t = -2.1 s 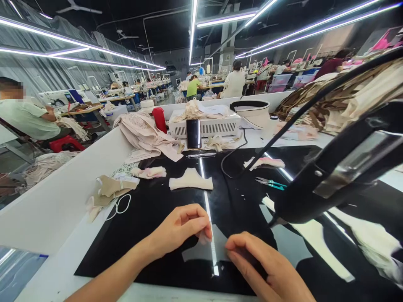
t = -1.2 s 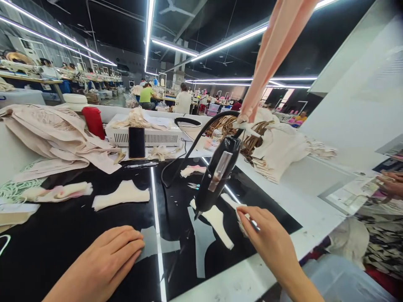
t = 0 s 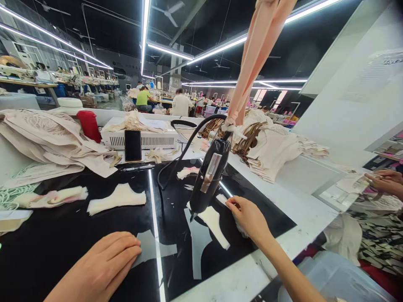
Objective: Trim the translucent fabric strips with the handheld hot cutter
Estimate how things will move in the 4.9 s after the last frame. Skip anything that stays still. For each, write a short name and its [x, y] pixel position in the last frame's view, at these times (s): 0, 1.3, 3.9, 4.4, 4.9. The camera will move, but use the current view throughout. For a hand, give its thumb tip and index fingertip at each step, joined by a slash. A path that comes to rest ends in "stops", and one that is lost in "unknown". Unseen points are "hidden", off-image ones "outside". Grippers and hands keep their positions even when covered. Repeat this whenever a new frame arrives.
translucent fabric strip: hidden [236, 212] [145, 268] [142, 289] [152, 265]
left hand: [134, 263]/[142, 251] [135, 261]/[143, 250] [126, 239]/[124, 256] outside [144, 254]/[149, 248]
right hand: [224, 205]/[227, 203] [229, 198]/[230, 196] unknown

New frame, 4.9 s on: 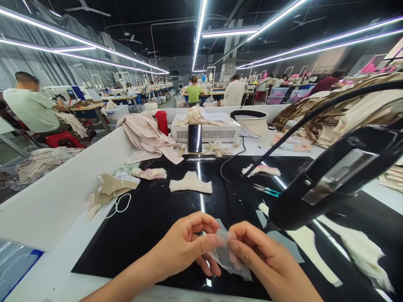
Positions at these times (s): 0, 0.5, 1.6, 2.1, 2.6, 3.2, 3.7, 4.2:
translucent fabric strip: [227, 250] [225, 246] [218, 235] [218, 235] [217, 236] [216, 235] [220, 234] [220, 234]
left hand: [224, 237]/[219, 232] [223, 246]/[225, 247] [213, 228]/[206, 230] [209, 231]/[214, 234] [207, 232]/[211, 235] [205, 232]/[210, 233] [218, 234]/[222, 229] [223, 242]/[223, 233]
right hand: [224, 235]/[229, 254] [227, 231]/[230, 248] [232, 232]/[229, 238] [232, 237]/[221, 230] [241, 238]/[222, 230] [242, 240]/[223, 229] [242, 240]/[222, 231] [239, 238]/[221, 228]

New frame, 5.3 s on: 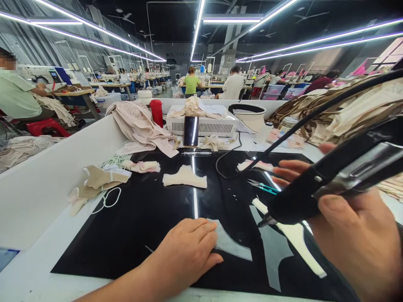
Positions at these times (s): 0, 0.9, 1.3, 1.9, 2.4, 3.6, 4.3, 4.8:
black handheld hot cutter: hidden [279, 171] [274, 171] [266, 171] [261, 168] [361, 202] [374, 217] [365, 215]
translucent fabric strip: [221, 238] [221, 238] [221, 238] [221, 238] [221, 238] [230, 247] [217, 240] [216, 241]
left hand: [226, 260]/[217, 242] [229, 263]/[217, 242] [230, 264]/[217, 243] [230, 263]/[217, 242] [227, 264]/[219, 241] [240, 268]/[239, 250] [245, 263]/[241, 262] [248, 264]/[243, 263]

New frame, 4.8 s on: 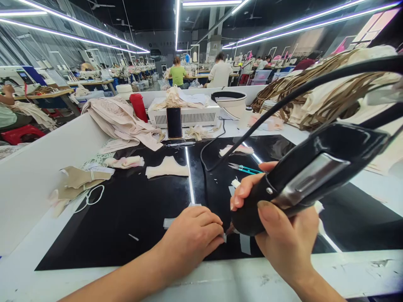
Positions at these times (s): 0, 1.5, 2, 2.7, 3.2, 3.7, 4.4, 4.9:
black handheld hot cutter: [305, 178] [244, 177] [248, 184] [259, 199] [203, 171] [198, 172] [196, 174] [234, 162]
translucent fabric strip: [200, 223] [197, 224] [199, 225] [199, 226] [190, 232] [186, 233] [187, 232] [197, 231]
left hand: [228, 238]/[224, 238] [173, 238]/[175, 236] [176, 245]/[183, 237] [173, 250]/[180, 239] [176, 250]/[181, 236] [174, 249]/[180, 239] [166, 234]/[174, 231] [174, 250]/[177, 249]
right hand: [257, 199]/[262, 170] [212, 193]/[220, 167] [220, 190]/[235, 163] [246, 197]/[252, 165] [176, 194]/[189, 168] [171, 191]/[184, 170] [168, 197]/[181, 172] [202, 173]/[218, 154]

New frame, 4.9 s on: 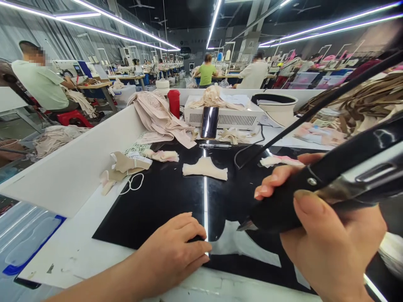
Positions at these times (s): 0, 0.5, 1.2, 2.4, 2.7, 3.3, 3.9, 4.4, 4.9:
black handheld hot cutter: [340, 178] [336, 181] [314, 186] [312, 200] [345, 187] [341, 172] [328, 175] [325, 187] [334, 219]
translucent fabric strip: [235, 240] [235, 243] [233, 241] [226, 243] [225, 229] [216, 220] [217, 223] stops
left hand: [209, 252]/[210, 252] [219, 256]/[235, 228] [218, 271]/[238, 229] [220, 274]/[238, 232] [209, 235]/[206, 233] [226, 251]/[228, 218] [228, 270]/[228, 219] [230, 269]/[233, 217] [228, 267]/[232, 222]
right hand: [286, 184]/[296, 163] [288, 192]/[295, 168] [273, 195]/[280, 172] [270, 211]/[272, 181] [310, 193]/[311, 165] [274, 185]/[286, 163] [272, 187]/[284, 168] [277, 198]/[283, 177] [294, 223]/[293, 192]

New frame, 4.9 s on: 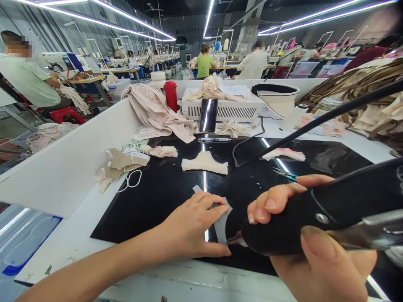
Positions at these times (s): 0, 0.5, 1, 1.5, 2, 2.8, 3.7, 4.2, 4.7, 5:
black handheld hot cutter: [346, 214] [386, 194] [382, 179] [356, 185] [363, 171] [353, 209] [392, 173] [375, 172] [383, 166] [392, 166]
translucent fabric strip: [220, 218] [230, 209] [235, 216] [232, 216] [233, 220] [231, 221] stops
left hand: [229, 260]/[232, 215] [225, 240]/[227, 222] [228, 235]/[237, 229] [225, 239]/[234, 231] [223, 244]/[235, 231] [223, 257]/[241, 234] [231, 255]/[237, 219] stops
right hand: [302, 219]/[299, 185] [327, 192]/[339, 167] [320, 183]/[332, 157] [303, 197]/[310, 166] [299, 186]/[308, 161] [306, 217]/[301, 181] [311, 182]/[324, 161] [297, 180]/[313, 164] [303, 174]/[322, 156] [316, 171]/[341, 154]

